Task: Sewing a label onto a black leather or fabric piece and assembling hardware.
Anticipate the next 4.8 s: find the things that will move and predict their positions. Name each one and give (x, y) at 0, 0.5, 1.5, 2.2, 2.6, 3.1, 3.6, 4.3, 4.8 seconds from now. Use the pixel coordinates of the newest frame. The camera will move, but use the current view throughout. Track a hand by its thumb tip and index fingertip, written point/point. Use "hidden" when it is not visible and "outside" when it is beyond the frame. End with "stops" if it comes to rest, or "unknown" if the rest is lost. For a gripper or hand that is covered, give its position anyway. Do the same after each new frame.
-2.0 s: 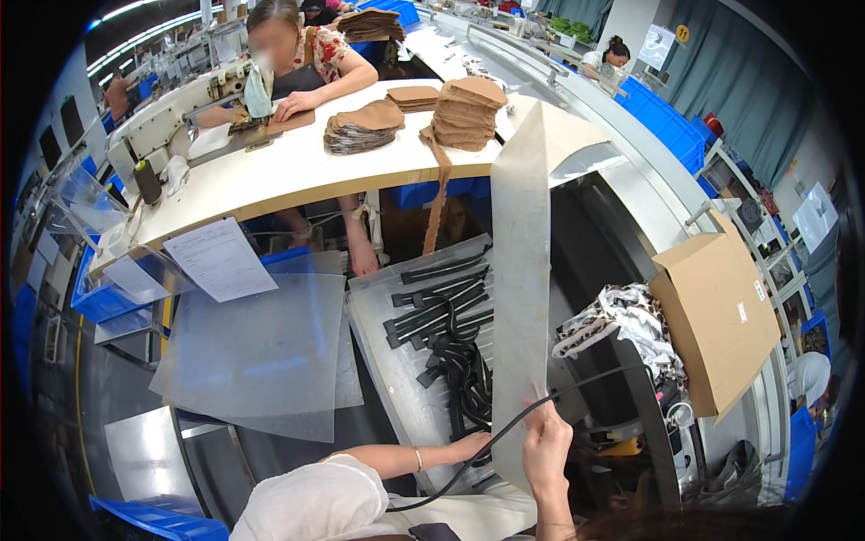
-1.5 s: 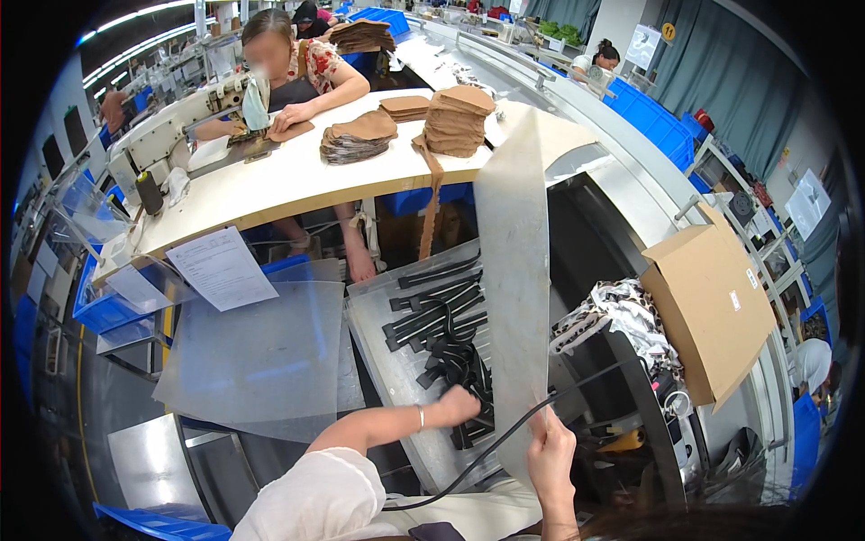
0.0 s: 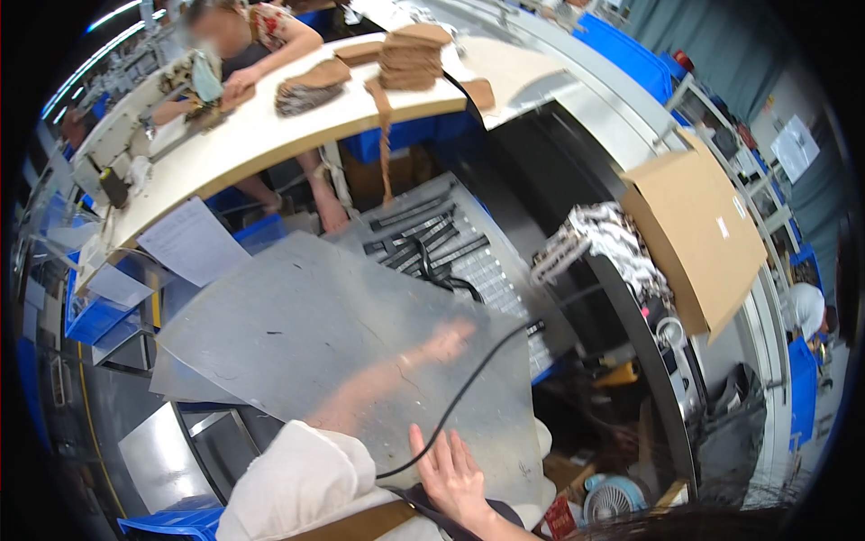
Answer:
translucent plastic sheet: (362, 356) (383, 374) (324, 295) (264, 362) (234, 330) (259, 334) (262, 335) (262, 328) (245, 318)
left hand: (468, 351)/(476, 324) (362, 466)/(371, 371) (277, 421)/(239, 346) (239, 447)/(227, 425) (232, 393)/(229, 387) (243, 404)/(246, 404) (236, 393)/(236, 397) (240, 382)/(244, 386) (211, 366)/(219, 356)
right hand: (436, 457)/(419, 429) (434, 466)/(416, 434) (497, 403)/(520, 369) (370, 376)/(378, 348) (429, 419)/(427, 404) (444, 418)/(439, 409) (449, 421)/(444, 413) stops

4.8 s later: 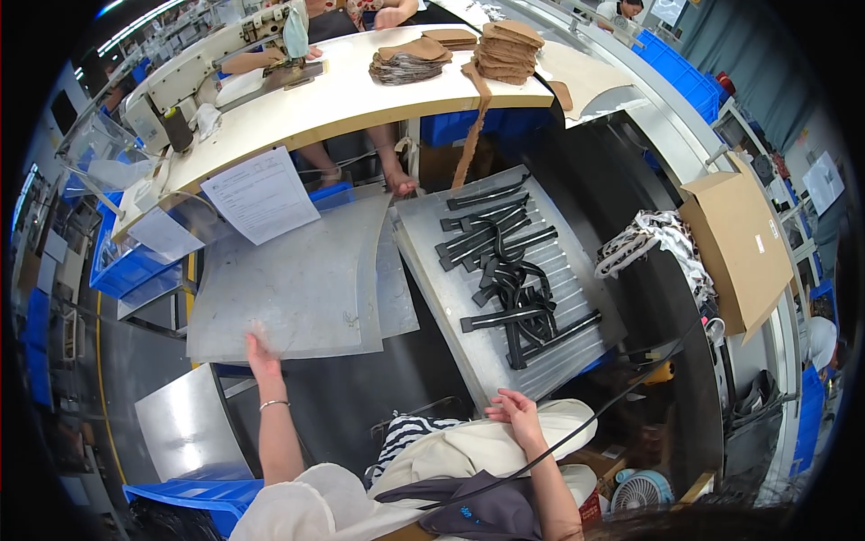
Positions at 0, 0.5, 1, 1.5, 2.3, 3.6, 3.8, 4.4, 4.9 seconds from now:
translucent plastic sheet: (291, 284) (305, 286) (294, 288) (314, 286) stops
left hand: (250, 332)/(259, 323) (287, 341)/(291, 347) (269, 345)/(264, 361) (305, 310)/(317, 317) outside unknown
right hand: (505, 399)/(499, 392) (505, 399)/(499, 392) (503, 401)/(498, 394) (616, 439)/(599, 459) (575, 505)/(568, 499) (560, 495)/(550, 489) (556, 495)/(547, 489) (566, 500)/(558, 495) (577, 479)/(569, 472)

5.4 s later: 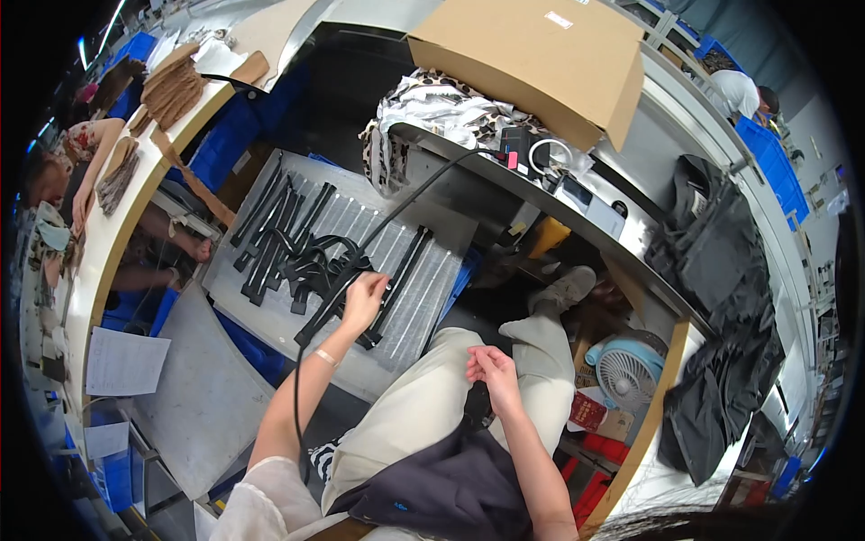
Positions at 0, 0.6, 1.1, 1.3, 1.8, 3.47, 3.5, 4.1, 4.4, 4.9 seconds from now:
bunch of black zippers: hidden hidden (444, 296) (484, 283) (476, 274) (472, 297) (471, 293) (413, 316) (417, 313) (428, 307)
left hand: (387, 282)/(383, 276) (424, 283)/(420, 279) (392, 322)/(394, 309) (370, 305)/(373, 281) (385, 288)/(390, 293) (355, 324)/(359, 329) (354, 326)/(358, 330) (386, 329)/(383, 315) (395, 323)/(405, 299) (392, 310)/(398, 299)
right hand: (480, 350)/(469, 353) (440, 271)/(428, 289) (473, 256)/(437, 263) (494, 251)/(458, 258) (465, 261)/(440, 276) (472, 270)/(446, 295) (465, 273)/(440, 299) (400, 309)/(400, 315) (409, 309)/(406, 318) (411, 304)/(419, 318)

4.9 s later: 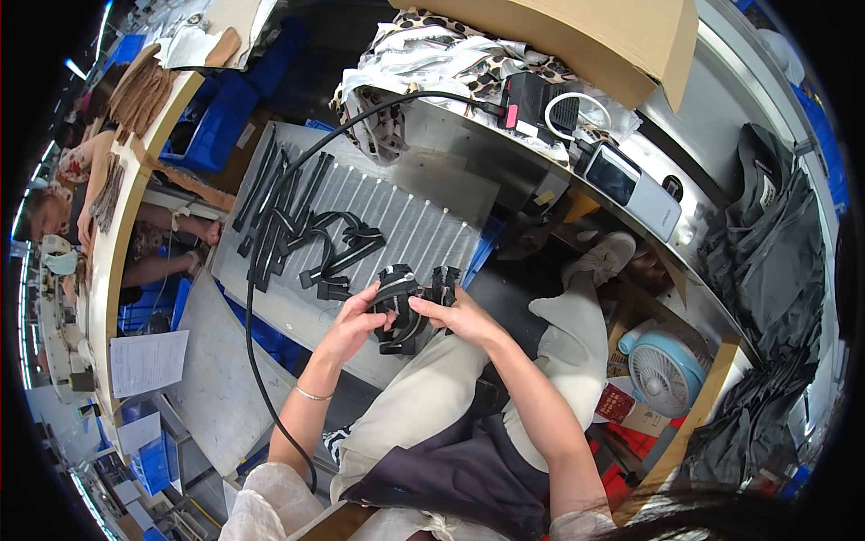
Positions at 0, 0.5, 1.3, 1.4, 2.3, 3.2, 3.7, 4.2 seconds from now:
bunch of black zippers: (432, 300) (506, 288) (459, 303) (452, 303) (484, 287) (518, 287) (559, 276) (471, 294)
black zipper: hidden hidden (380, 317) (380, 317) (380, 317) (380, 317) (384, 313) (433, 279)
left hand: (390, 308)/(399, 292) (359, 301)/(360, 286) (432, 314)/(426, 311) (429, 320)/(427, 313) (450, 298)/(441, 253) (478, 326)/(463, 261) (411, 317)/(402, 310) (431, 301)/(434, 270)
right hand: (411, 300)/(424, 312) (523, 245)/(509, 275) (436, 320)/(432, 312) (434, 327)/(429, 316) (478, 264)/(457, 263) (515, 266)/(491, 281) (548, 259)/(530, 274) (434, 315)/(444, 294)

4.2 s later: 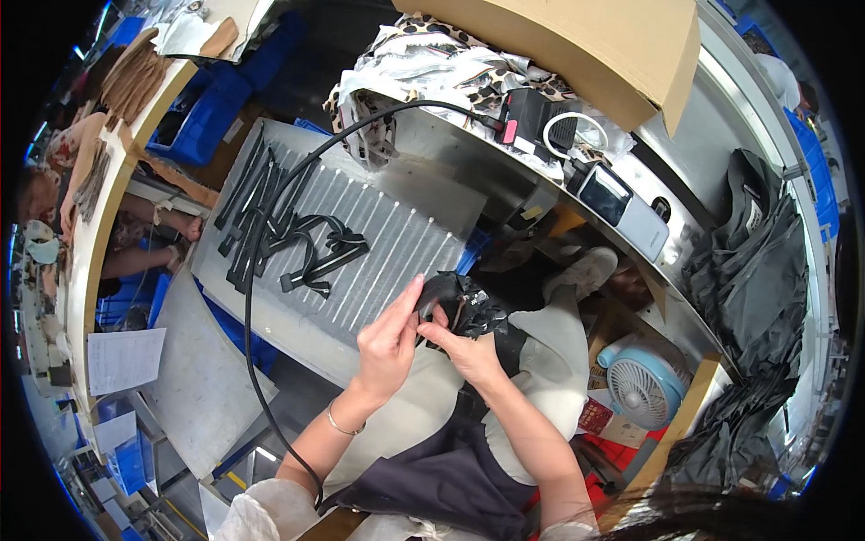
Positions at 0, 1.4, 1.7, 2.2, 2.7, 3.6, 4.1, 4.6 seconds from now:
bunch of black zippers: (457, 307) (456, 315) (438, 300) (410, 305) (407, 302) (426, 304) (420, 311) (472, 296)
left hand: (416, 312)/(421, 281) (341, 238)/(347, 224) (360, 286)/(369, 264) (384, 306)/(377, 272) (370, 306)/(371, 289) (366, 305)/(367, 301) (375, 309)/(388, 298) (340, 323)/(351, 281)
right hand: (419, 327)/(429, 306) (446, 294)/(443, 303) (418, 285)/(414, 282) (397, 312)/(402, 303) (394, 304)/(399, 305) (399, 297)/(404, 299) (413, 318)/(404, 293) (489, 271)/(468, 275)

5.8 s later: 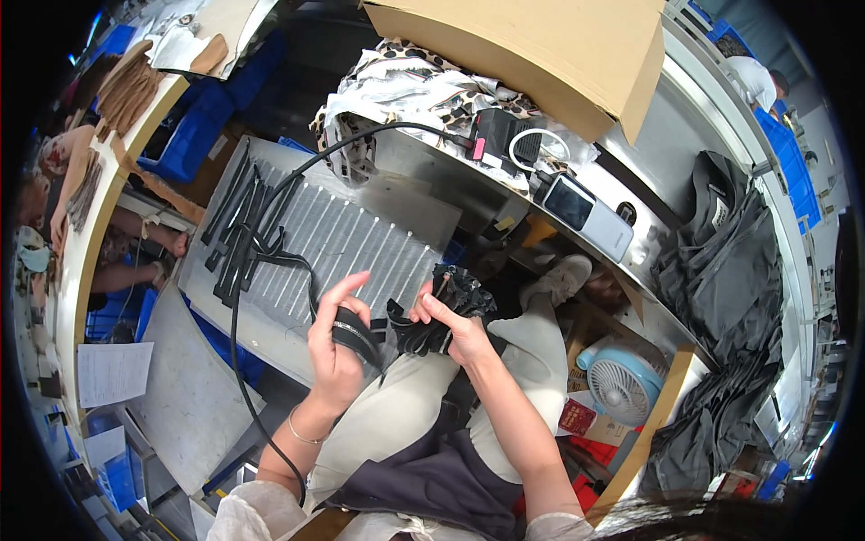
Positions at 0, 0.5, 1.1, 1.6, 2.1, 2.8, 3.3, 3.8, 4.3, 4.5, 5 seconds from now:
bunch of black zippers: (439, 308) (453, 308) (451, 312) (442, 309) (428, 303) (436, 311) (430, 309) (441, 317) (439, 319) (438, 315) (419, 316)
black zipper: (305, 266) (305, 266) (305, 266) (303, 290) (405, 302) hidden hidden hidden hidden hidden hidden
black zipper: (249, 242) (249, 242) (249, 242) (249, 242) (249, 242) (239, 246) (342, 300) (396, 327) hidden hidden hidden
black zipper: (278, 212) (278, 212) (278, 212) (278, 212) (278, 212) (278, 212) (278, 212) (278, 212) (278, 212) (278, 212) (244, 246)
left hand: (348, 312)/(364, 277) (415, 306)/(407, 258) (412, 340)/(404, 300) (327, 303)/(325, 297) (395, 306)/(396, 273) (278, 255)/(270, 242) (353, 304)/(362, 285) (417, 333)/(401, 270) (295, 241)/(293, 237) (289, 197)/(281, 195) (262, 220)/(260, 216)
right hand: (431, 294)/(420, 294) (423, 324)/(420, 286) (458, 289)/(446, 299) (442, 288)/(434, 299) (402, 308)/(409, 289) (448, 296)/(439, 311) (416, 302)/(410, 302) (416, 322)/(416, 309) (446, 308)/(442, 318) (446, 307)/(444, 313) (430, 302)/(423, 309)

